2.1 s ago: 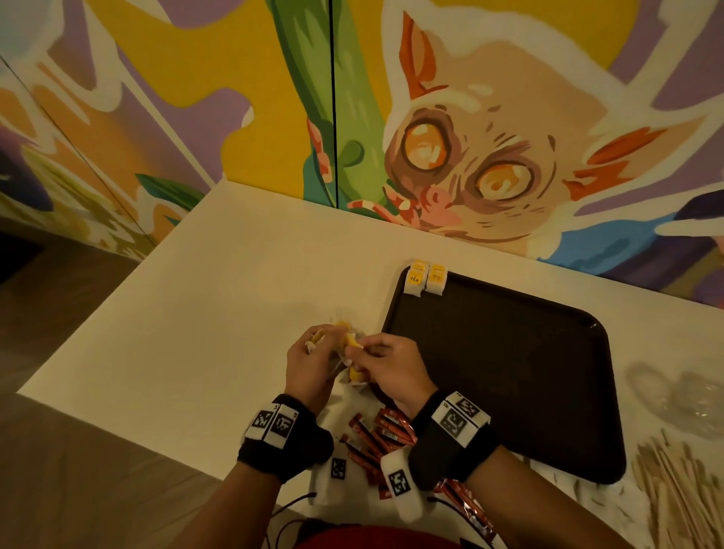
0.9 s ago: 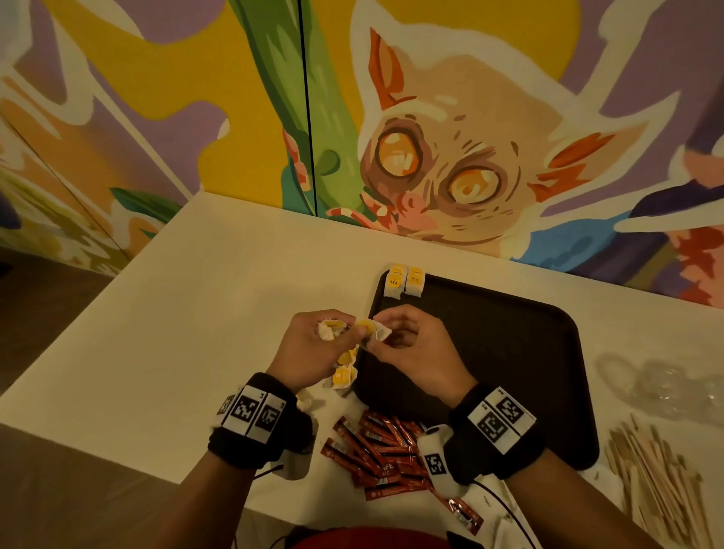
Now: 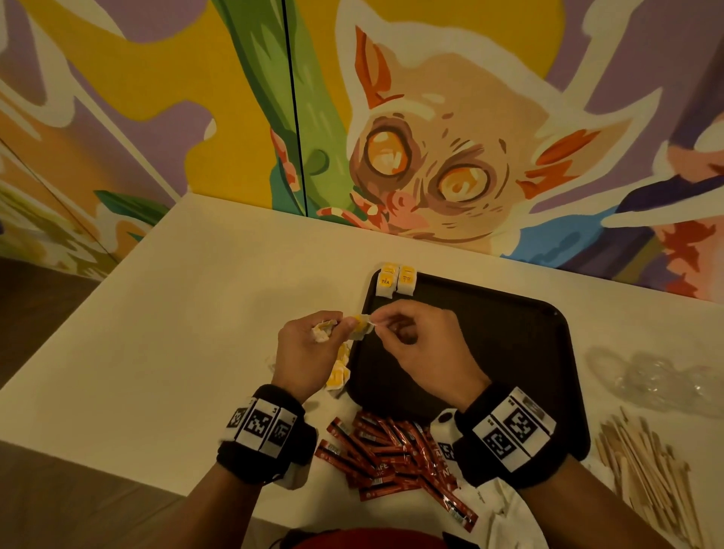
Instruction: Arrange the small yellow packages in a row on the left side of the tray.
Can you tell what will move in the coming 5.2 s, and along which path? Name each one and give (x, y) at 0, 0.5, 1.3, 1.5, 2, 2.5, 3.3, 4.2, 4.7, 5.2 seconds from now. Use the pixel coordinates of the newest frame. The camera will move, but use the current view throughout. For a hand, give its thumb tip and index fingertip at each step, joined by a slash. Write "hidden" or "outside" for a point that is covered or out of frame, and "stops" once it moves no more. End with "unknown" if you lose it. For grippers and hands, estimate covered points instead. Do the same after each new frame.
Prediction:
yellow-tagged tea bag: (361, 326) (379, 332) (370, 310) (373, 319) (378, 310) (407, 295) (405, 292) stops
yellow-tagged tea bag: hidden hidden hidden hidden hidden hidden hidden (359, 332) (374, 341) (379, 338)
bunch of tea bags: (324, 332) (329, 334) (324, 322) (331, 319) (341, 310) (331, 325) (334, 329) (342, 333) (331, 339) (350, 331)
left hand: (351, 317)/(348, 318) (363, 322)/(374, 328) (349, 300)/(357, 304) (358, 302)/(365, 306) (371, 302)/(368, 303) (350, 312)/(353, 323) (342, 314)/(349, 324) (348, 315)/(365, 314) (349, 309)/(357, 319) (385, 340)/(384, 334)
right hand: (378, 328)/(369, 316) (380, 293)/(374, 285) (376, 306)/(370, 301) (381, 310)/(372, 303) (379, 315)/(374, 310) (409, 292)/(409, 292) (400, 292)/(414, 288) (354, 339)/(358, 336) (381, 341)/(374, 331) (392, 339)/(385, 328)

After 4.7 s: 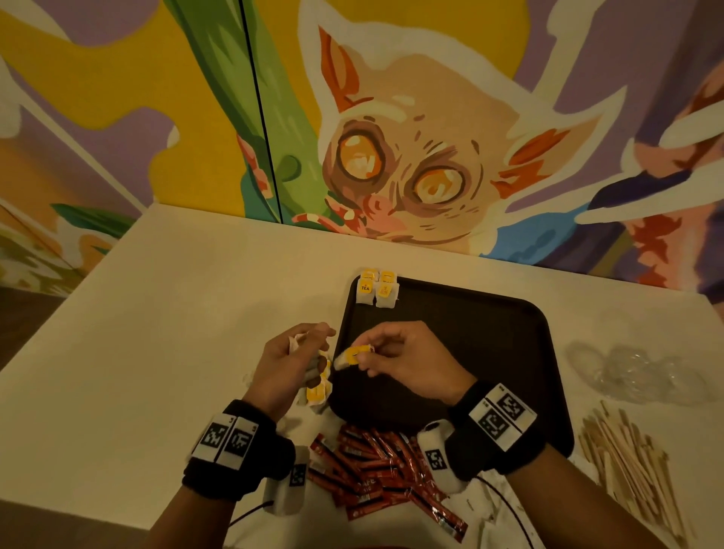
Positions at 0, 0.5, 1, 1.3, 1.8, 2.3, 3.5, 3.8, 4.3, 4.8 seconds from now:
yellow-tagged tea bag: (353, 357) (358, 354) (360, 348) (361, 349) (362, 347) (374, 341) (366, 303) stops
bunch of tea bags: (308, 357) (327, 349) (334, 346) (333, 349) (332, 347) (329, 342) (305, 333) (301, 341) (300, 341) (299, 332)
left hand: (325, 325)/(335, 334) (364, 356)/(362, 349) (362, 346)/(367, 339) (363, 347)/(364, 341) (362, 347)/(363, 342) (367, 340)/(369, 332) (329, 321)/(332, 323) (323, 329)/(329, 332) (321, 331)/(326, 331) (312, 324)/(312, 307)
right hand: (360, 357)/(353, 346) (370, 355)/(363, 343) (372, 343)/(367, 341) (375, 335)/(374, 327) (378, 331)/(375, 328) (371, 328)/(363, 327) (365, 302)/(368, 298) (359, 301)/(363, 302) (362, 305)/(373, 295) (367, 309)/(371, 301)

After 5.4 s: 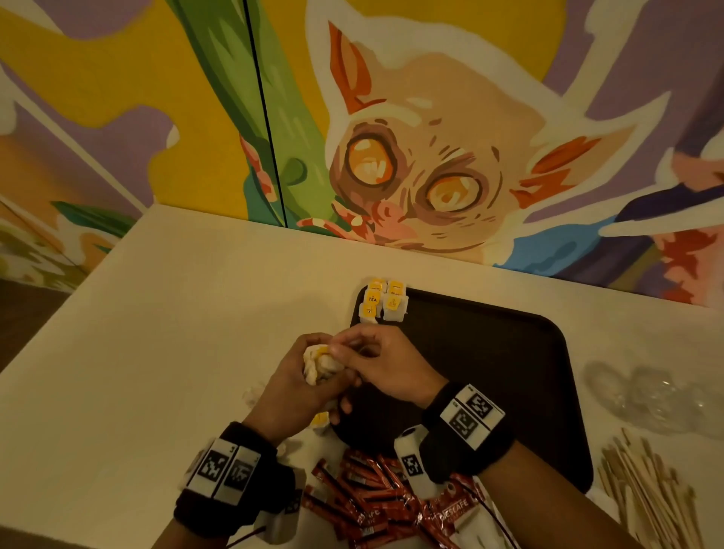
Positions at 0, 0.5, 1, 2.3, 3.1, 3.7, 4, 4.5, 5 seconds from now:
yellow-tagged tea bag: (325, 357) (368, 352) (395, 365) (396, 370) (392, 344) (391, 341) (399, 326) (392, 317) (389, 316)
bunch of tea bags: (316, 366) (332, 382) (349, 369) (355, 373) (341, 351) (342, 352) (313, 366) (311, 379) (314, 377)
left hand: (352, 373)/(340, 347) (351, 393)/(365, 363) (390, 360)/(393, 353) (386, 365)/(393, 362) (386, 338)/(387, 332) (379, 335)/(379, 333) (340, 351)/(344, 354) (330, 359)/(334, 366) (330, 357)/(334, 363)
right hand: (334, 346)/(329, 344) (383, 345)/(379, 339) (406, 361)/(394, 353) (432, 349)/(423, 343) (399, 356)/(389, 348) (391, 348)/(386, 340) (402, 328)/(401, 323) (395, 319)/(399, 318) (393, 321)/(404, 315)

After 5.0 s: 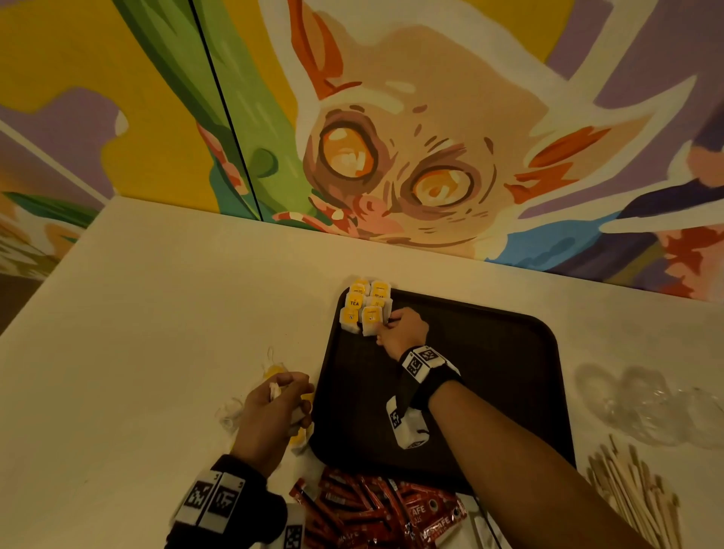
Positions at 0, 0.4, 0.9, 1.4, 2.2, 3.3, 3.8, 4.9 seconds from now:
yellow-tagged tea bag: hidden hidden hidden (339, 411) (359, 385) (366, 409) (356, 390) (350, 325)
bunch of tea bags: (287, 401) (285, 394) (307, 401) (329, 440) (320, 448) (314, 410) (301, 404) (279, 393)
left hand: (304, 379)/(310, 383) (301, 370)/(308, 376) (302, 351)/(332, 359) (327, 363)/(380, 406) (338, 388)/(357, 398) (361, 402)/(370, 392) (352, 389)/(356, 375) (307, 376)/(315, 376)
right hand: (376, 325)/(388, 317) (374, 322)/(383, 320) (356, 344)/(353, 338) (331, 424)/(325, 395) (367, 387)/(366, 371) (377, 407)/(373, 394) (355, 399)/(351, 388) (358, 333)/(360, 330)

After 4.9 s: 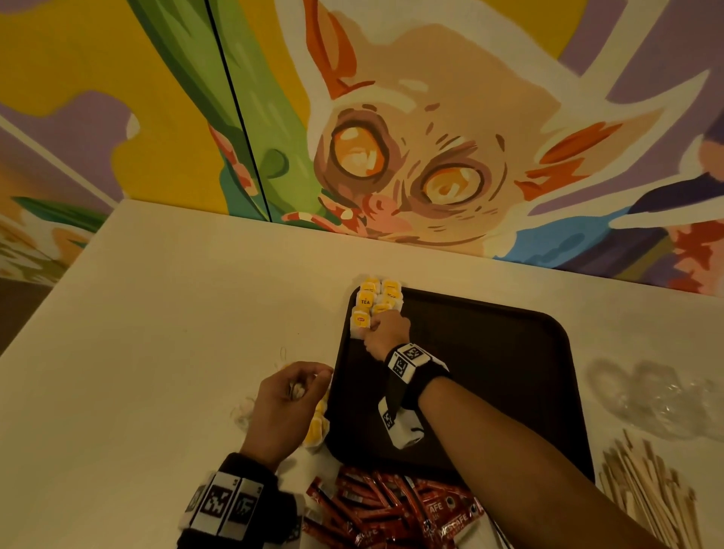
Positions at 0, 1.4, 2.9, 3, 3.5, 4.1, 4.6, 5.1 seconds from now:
yellow-tagged tea bag: hidden (343, 402) (399, 385) (401, 388) (386, 406) stops
bunch of tea bags: (297, 391) (336, 418) (335, 399) (334, 393) (345, 406) (344, 409) stops
left hand: (325, 373)/(333, 373) (331, 347)/(368, 349) (354, 388)/(360, 382) (341, 389)/(361, 365) (387, 400)/(393, 398) (383, 407)/(396, 389) (379, 402)/(389, 380) (389, 408)/(392, 385)
right hand: (369, 332)/(371, 328) (354, 395)/(347, 379) (420, 370)/(407, 357) (414, 380)/(401, 365) (400, 407)/(391, 386) (403, 412)/(397, 385) (415, 399)/(399, 375) (406, 411)/(408, 384)

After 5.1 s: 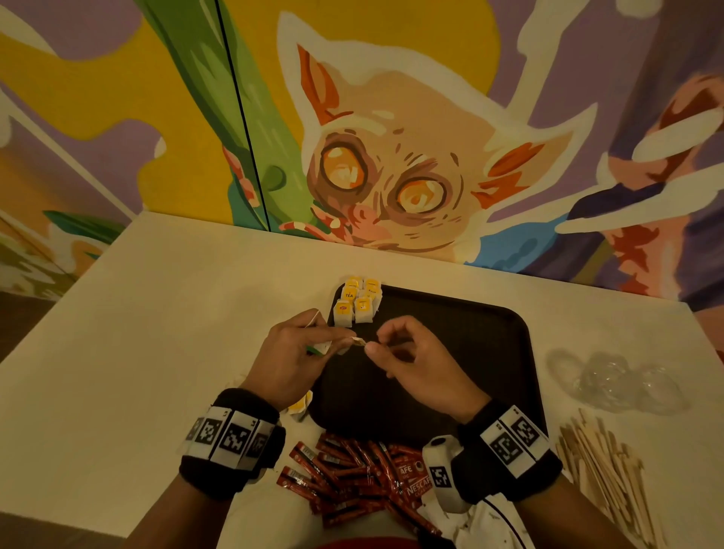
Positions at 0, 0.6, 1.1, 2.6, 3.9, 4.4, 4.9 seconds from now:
yellow-tagged tea bag: (353, 343) (353, 343) (360, 346) (358, 356) (367, 314) stops
bunch of tea bags: (319, 348) (325, 348) (324, 350) (323, 351) (304, 349) hidden hidden
left hand: (354, 343)/(358, 330) (351, 344)/(362, 331) (357, 347)/(365, 335) (357, 350)/(368, 348) (328, 333)/(338, 331) (317, 312)/(330, 310) (335, 307)/(341, 305)
right hand: (369, 348)/(372, 333) (368, 346)/(360, 338) (382, 333)/(378, 326) (387, 354)/(377, 349) (371, 311)/(374, 309) (364, 314)/(376, 308) (373, 293)/(378, 293)

